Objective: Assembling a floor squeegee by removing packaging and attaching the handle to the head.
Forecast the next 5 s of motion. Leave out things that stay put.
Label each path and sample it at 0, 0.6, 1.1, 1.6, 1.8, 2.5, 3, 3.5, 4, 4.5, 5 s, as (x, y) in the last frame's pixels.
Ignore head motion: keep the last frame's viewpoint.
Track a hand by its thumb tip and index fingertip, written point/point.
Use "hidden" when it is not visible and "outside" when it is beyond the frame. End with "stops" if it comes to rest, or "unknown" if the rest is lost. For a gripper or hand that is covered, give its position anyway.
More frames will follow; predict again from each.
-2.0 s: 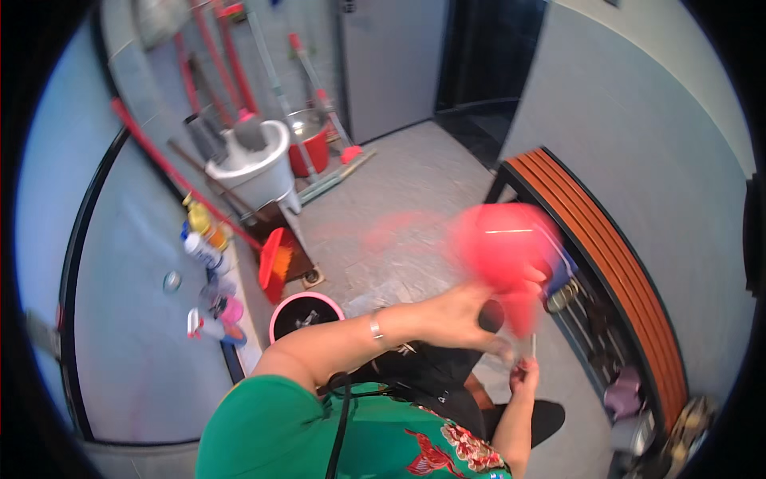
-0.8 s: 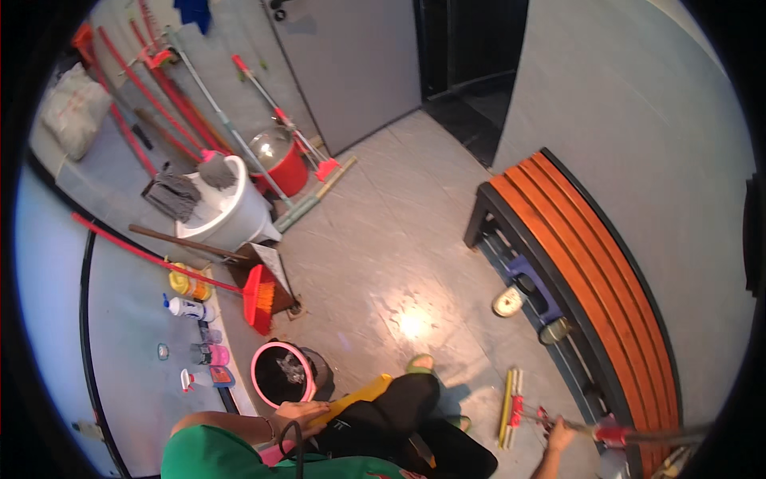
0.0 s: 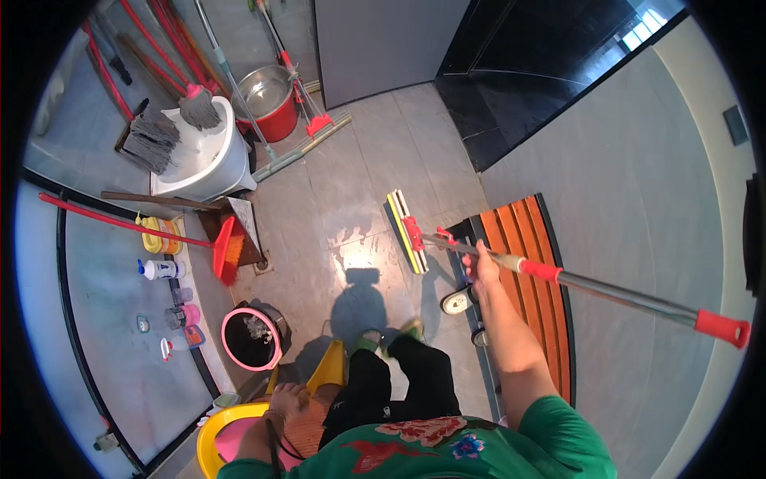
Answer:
sponge mop with yellow head and red grip: (517, 263) (523, 178) (533, 181) stops
squeegee handle pole with red ends: (270, 30) (270, 30) (270, 30) (270, 30) (270, 30) (267, 27) (352, 49) (423, 108) (520, 255) (494, 379) (455, 395)
red squeegee head with short metal shaft: (317, 121) (317, 121) (317, 121) (317, 121) (317, 121) (313, 123) (317, 118) (322, 120) (343, 185) stops
strip of clear plastic wrapping: hidden hidden hidden hidden hidden hidden hidden hidden (390, 208) (441, 313) (421, 342)
left hand: (306, 406)/(307, 394) (314, 397)/(305, 388) (299, 363)/(297, 364) (262, 323)/(261, 318) (244, 311)/(246, 312) (302, 333)/(302, 337) (253, 292)/(250, 291) (235, 231)/(238, 230) (335, 240)/(333, 224) (343, 317)/(342, 317) (347, 290)/(344, 291)
right hand: (481, 240)/(476, 248) (490, 172)/(487, 186) (495, 207)/(495, 212) (457, 251)/(460, 254) (390, 183)/(393, 187) (260, 38)/(269, 38) (335, 54)/(338, 61) (416, 98)/(409, 106) (519, 232)/(498, 245) (505, 375)/(484, 371) (466, 389)/(450, 386)

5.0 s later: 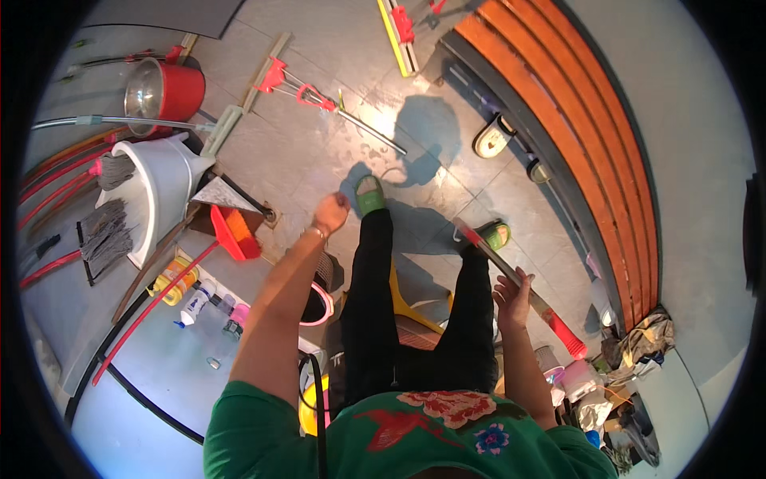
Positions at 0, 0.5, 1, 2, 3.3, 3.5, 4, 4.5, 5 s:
squeegee handle pole with red ends: (522, 285) (513, 235) (529, 244) (529, 347) (467, 382) (464, 421) (452, 433) (436, 440) (414, 432)
red squeegee head with short metal shaft: (293, 86) (282, 89) (281, 88) (477, 280) (470, 285) stops
strip of clear plastic wrapping: (460, 225) (457, 187) (486, 171) (554, 281) (576, 373) (541, 405) (511, 420) (493, 425) (469, 435)
left hand: (346, 202)/(346, 204) (393, 149)/(384, 160) (371, 140)/(372, 144) (448, 347)/(442, 349) (522, 363)/(518, 356) (478, 401)/(482, 388) (453, 413)/(463, 403) (447, 419)/(453, 415) (439, 415)/(433, 403)
right hand: (533, 276)/(515, 269) (538, 247)/(519, 238) (549, 265)/(534, 249) (543, 341)/(543, 321) (457, 360)/(468, 370) (518, 408)/(539, 388) (500, 430)/(506, 418) (493, 419)/(493, 415) (474, 450)/(477, 450)

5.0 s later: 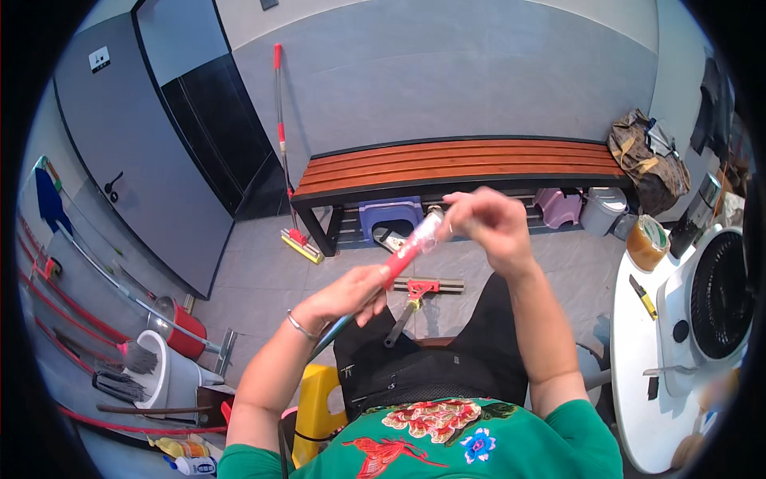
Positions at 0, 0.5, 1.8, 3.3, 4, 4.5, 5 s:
squeegee handle pole with red ends: (365, 297) (373, 329) (334, 313) (367, 344) (368, 364) (340, 355) (319, 369)
strip of clear plastic wrapping: (430, 228) (463, 235) (447, 216) (454, 166) (472, 218) (481, 216) (488, 231)
left hand: (389, 271)/(389, 288) (413, 322)/(417, 335) (335, 275)/(364, 279) (384, 301)/(395, 333) (391, 316)/(394, 352) (376, 327)/(381, 331) (360, 354)/(358, 356)
right hand: (464, 217)/(464, 213) (473, 166)/(472, 162) (513, 196)/(511, 182) (446, 187)/(451, 184) (486, 194)/(491, 195) (524, 180)/(529, 181) (546, 182)/(553, 184)

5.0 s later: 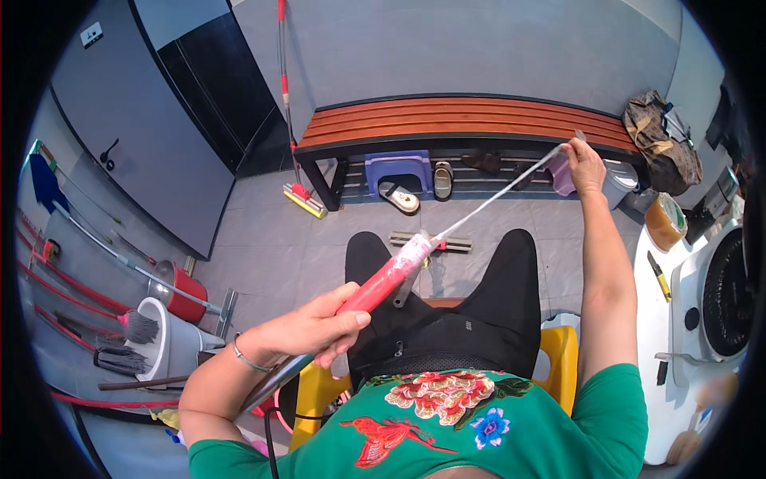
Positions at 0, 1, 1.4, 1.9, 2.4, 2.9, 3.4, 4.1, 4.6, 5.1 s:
squeegee handle pole with red ends: (326, 336) (326, 292) (348, 290) (350, 315) (307, 305) (321, 298) (343, 260) (558, 296) (432, 312) (427, 309)
strip of clear plastic wrapping: (503, 192) (405, 187) (416, 202) (410, 215) (561, 70) (536, 122) (561, 178) (549, 144) (493, 166) (439, 187)
left hand: (371, 319)/(368, 322) (356, 250)/(358, 236) (384, 261)/(379, 243) (394, 291)/(386, 307) (330, 281)/(327, 303) (371, 300)/(357, 292) (395, 263)/(383, 243) (533, 322)/(548, 292) (517, 284)/(520, 273) (424, 182)/(440, 185)
right hand: (565, 146)/(572, 150) (546, 127)/(539, 133) (426, 218)/(429, 220) (416, 165)/(425, 163) (575, 126)/(570, 128) (568, 147)/(563, 130) (593, 121)/(580, 137) (590, 88)/(565, 85) (522, 132)/(526, 115) (489, 190)/(488, 188)

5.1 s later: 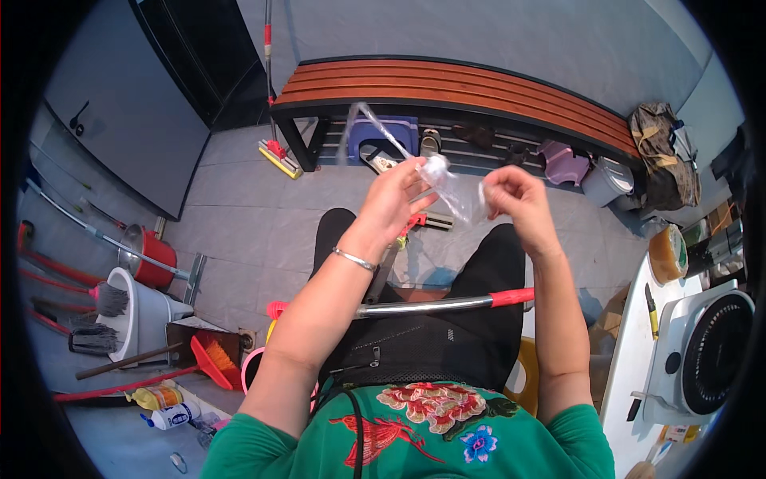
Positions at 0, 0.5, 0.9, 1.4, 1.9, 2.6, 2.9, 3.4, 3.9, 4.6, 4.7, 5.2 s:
strip of clear plastic wrapping: (431, 170) (465, 162) (437, 189) (390, 185) (445, 199) (447, 204) (395, 178) (443, 222) (434, 264) (402, 220) (397, 229) (227, 251)
left hand: (414, 161)/(432, 165) (435, 222)/(438, 220) (402, 215)/(401, 217) (379, 163)/(382, 162) (410, 201)/(404, 194) (432, 217)/(430, 194) (378, 184)/(366, 179) (421, 239)/(416, 219) (409, 260)/(410, 252) (384, 253)/(381, 234) (379, 249)/(366, 217) (236, 274)/(214, 241)
right hand: (492, 185)/(491, 181) (438, 201)/(436, 189) (478, 186)/(474, 154) (415, 244)/(407, 221) (459, 214)/(452, 205) (444, 209)/(451, 198) (438, 228)/(441, 219) (456, 209)/(458, 207) (435, 230)/(443, 220) (406, 235)/(407, 210) (409, 235)/(416, 199) (418, 232)/(409, 211)

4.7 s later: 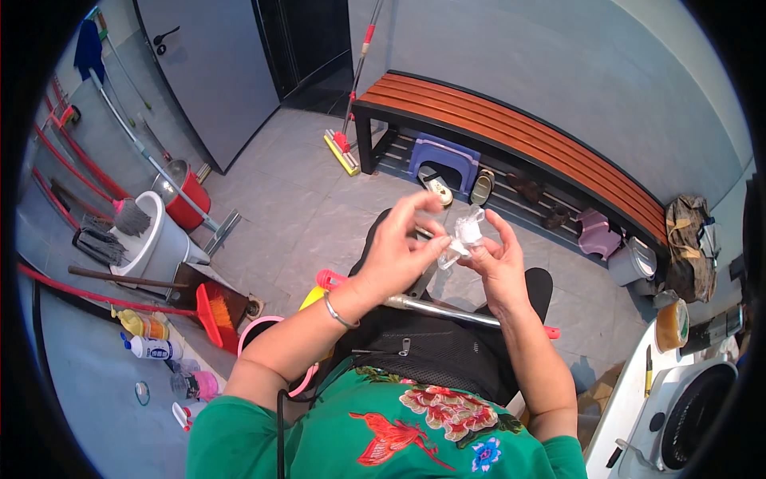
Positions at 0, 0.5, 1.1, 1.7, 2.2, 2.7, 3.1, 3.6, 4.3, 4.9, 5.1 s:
squeegee handle pole with red ends: (438, 310) (438, 310) (438, 310) (427, 304) (451, 312) (602, 241) (595, 217) (524, 187) (475, 165) (426, 176) (371, 159)
red squeegee head with short metal shaft: (421, 283) (421, 283) (421, 283) (421, 283) (421, 283) (465, 249) (457, 233) (427, 213) (418, 210) (425, 192) (463, 216)
strip of clear plastic wrapping: (464, 235) (298, 206) (275, 346) hidden hidden hidden hidden hidden hidden hidden hidden
left hand: (449, 244)/(446, 214) (298, 230)/(288, 193) (272, 347)/(269, 348) (258, 304)/(264, 311) (367, 223)/(367, 222) (400, 300)/(424, 282) (463, 243)/(472, 231) (473, 232)/(480, 216) (468, 233)/(473, 197) (450, 219)/(453, 208) (443, 219)/(442, 206)
right hand: (471, 244)/(482, 217) (478, 244)/(474, 225) (524, 264)/(523, 261) (509, 307)/(511, 298) (506, 333)/(507, 322) (582, 237)/(576, 248) (615, 208)/(602, 227) (575, 202)/(566, 218) (484, 173)/(491, 189) (433, 206)/(433, 167) (466, 193)/(459, 169)

